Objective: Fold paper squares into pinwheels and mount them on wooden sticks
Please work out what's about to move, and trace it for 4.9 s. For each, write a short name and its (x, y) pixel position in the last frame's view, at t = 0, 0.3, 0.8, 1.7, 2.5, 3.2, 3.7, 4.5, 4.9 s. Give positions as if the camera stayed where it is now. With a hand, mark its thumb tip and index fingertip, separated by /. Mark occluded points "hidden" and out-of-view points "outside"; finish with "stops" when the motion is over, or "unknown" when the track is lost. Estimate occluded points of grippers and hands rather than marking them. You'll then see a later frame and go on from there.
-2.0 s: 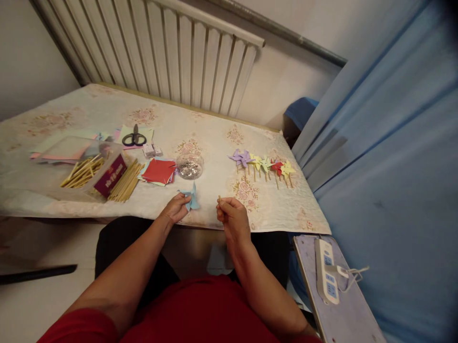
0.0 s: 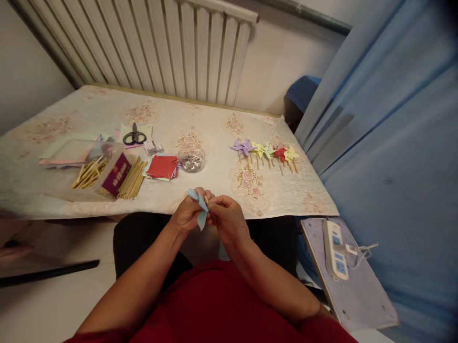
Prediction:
light blue paper pinwheel: (201, 206) (200, 206) (199, 207) (198, 207) (196, 207) (208, 201) (202, 191) (209, 178) (224, 167)
thin wooden stick: (210, 208) (207, 203) (206, 203) (204, 205) hidden hidden (214, 209) (221, 198) (233, 184)
left hand: (206, 203)/(201, 202) (206, 203)/(201, 202) (205, 204)/(200, 203) (204, 204)/(199, 205) (204, 204)/(197, 205) (209, 201)/(207, 198) (204, 190)/(200, 189) (196, 178)/(203, 185) (200, 190)/(199, 193)
right hand: (206, 204)/(211, 205) (206, 203)/(210, 205) (205, 205)/(209, 206) (203, 206)/(207, 207) (201, 208)/(205, 210) (209, 204)/(212, 205) (217, 215)/(217, 215) (225, 206)/(225, 208) (239, 191)/(237, 195)

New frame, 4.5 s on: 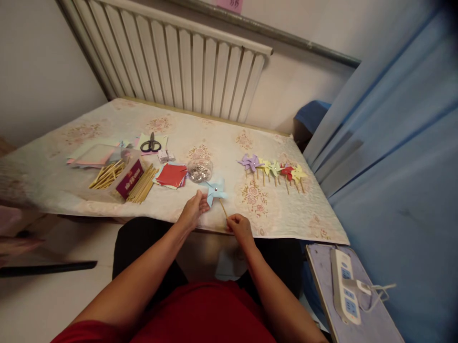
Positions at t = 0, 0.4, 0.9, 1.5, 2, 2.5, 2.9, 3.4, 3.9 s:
light blue paper pinwheel: (215, 191) (231, 180) (235, 178) stops
thin wooden stick: (225, 212) (238, 198) stops
left hand: (203, 190)/(208, 197) (205, 201)/(204, 204) (203, 202)/(202, 204) stops
right hand: (228, 220)/(228, 222) (243, 206)/(241, 210) stops

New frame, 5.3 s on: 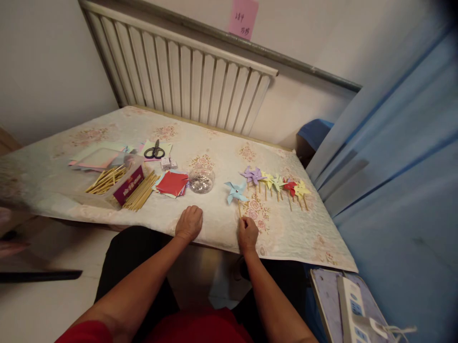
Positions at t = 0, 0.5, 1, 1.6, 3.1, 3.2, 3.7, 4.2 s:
left hand: (200, 215)/(201, 217) (200, 215)/(202, 217) (202, 213)/(202, 216) (233, 216)/(232, 219) (232, 194)/(234, 191) (232, 194)/(234, 191) (236, 196)/(237, 194) (228, 198)/(228, 199)

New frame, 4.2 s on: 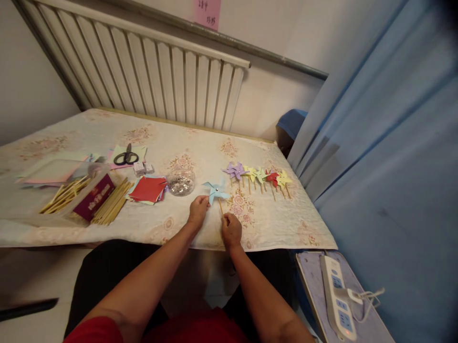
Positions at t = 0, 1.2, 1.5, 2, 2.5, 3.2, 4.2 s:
left hand: (209, 198)/(209, 199) (220, 202)/(218, 205) (221, 203)/(218, 205) (221, 203)/(217, 206) (211, 209)/(209, 214) (189, 213)/(190, 214) (189, 212)/(190, 215)

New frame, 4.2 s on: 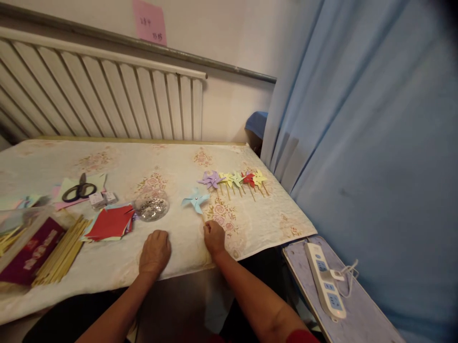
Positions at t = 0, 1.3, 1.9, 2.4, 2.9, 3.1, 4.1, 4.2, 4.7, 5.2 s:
light blue paper pinwheel: (195, 200) (197, 181) stops
thin wooden stick: (203, 218) (199, 191) (199, 192) (199, 192) (199, 193) (198, 193) (199, 197) stops
right hand: (208, 227)/(204, 228) (201, 198)/(199, 198) (201, 198)/(200, 198) (200, 199)/(199, 198) (199, 200)/(198, 198) (199, 200)/(198, 198) (198, 200)/(198, 198) (198, 199)/(198, 197) (201, 207)/(200, 204) (191, 233)/(189, 230)

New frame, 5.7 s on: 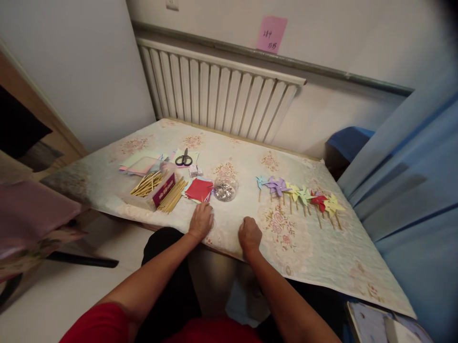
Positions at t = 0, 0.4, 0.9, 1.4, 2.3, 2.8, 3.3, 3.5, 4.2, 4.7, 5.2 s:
red paper square: (199, 190) (199, 190) (199, 190) (202, 188) (203, 188) (202, 186) (203, 179) (200, 175) (238, 216) (240, 224) (231, 227)
left hand: (211, 214)/(213, 211) (196, 202)/(200, 192) (197, 200)/(199, 193) (198, 198)/(199, 194) (197, 198)/(199, 193) (195, 193)/(198, 193) (195, 182)/(196, 184) (194, 179)/(194, 183) (239, 220)/(239, 218) (227, 223)/(231, 214) (225, 231)/(231, 223)
right hand: (246, 224)/(245, 224) (246, 223)/(245, 223) (245, 223)/(244, 224) (245, 223)/(245, 223) (245, 223)/(245, 224) (245, 223)/(245, 224) (245, 222)/(244, 224) (245, 223)/(244, 223) (270, 228)/(265, 228) (274, 230)/(270, 229) (238, 204)/(234, 204)

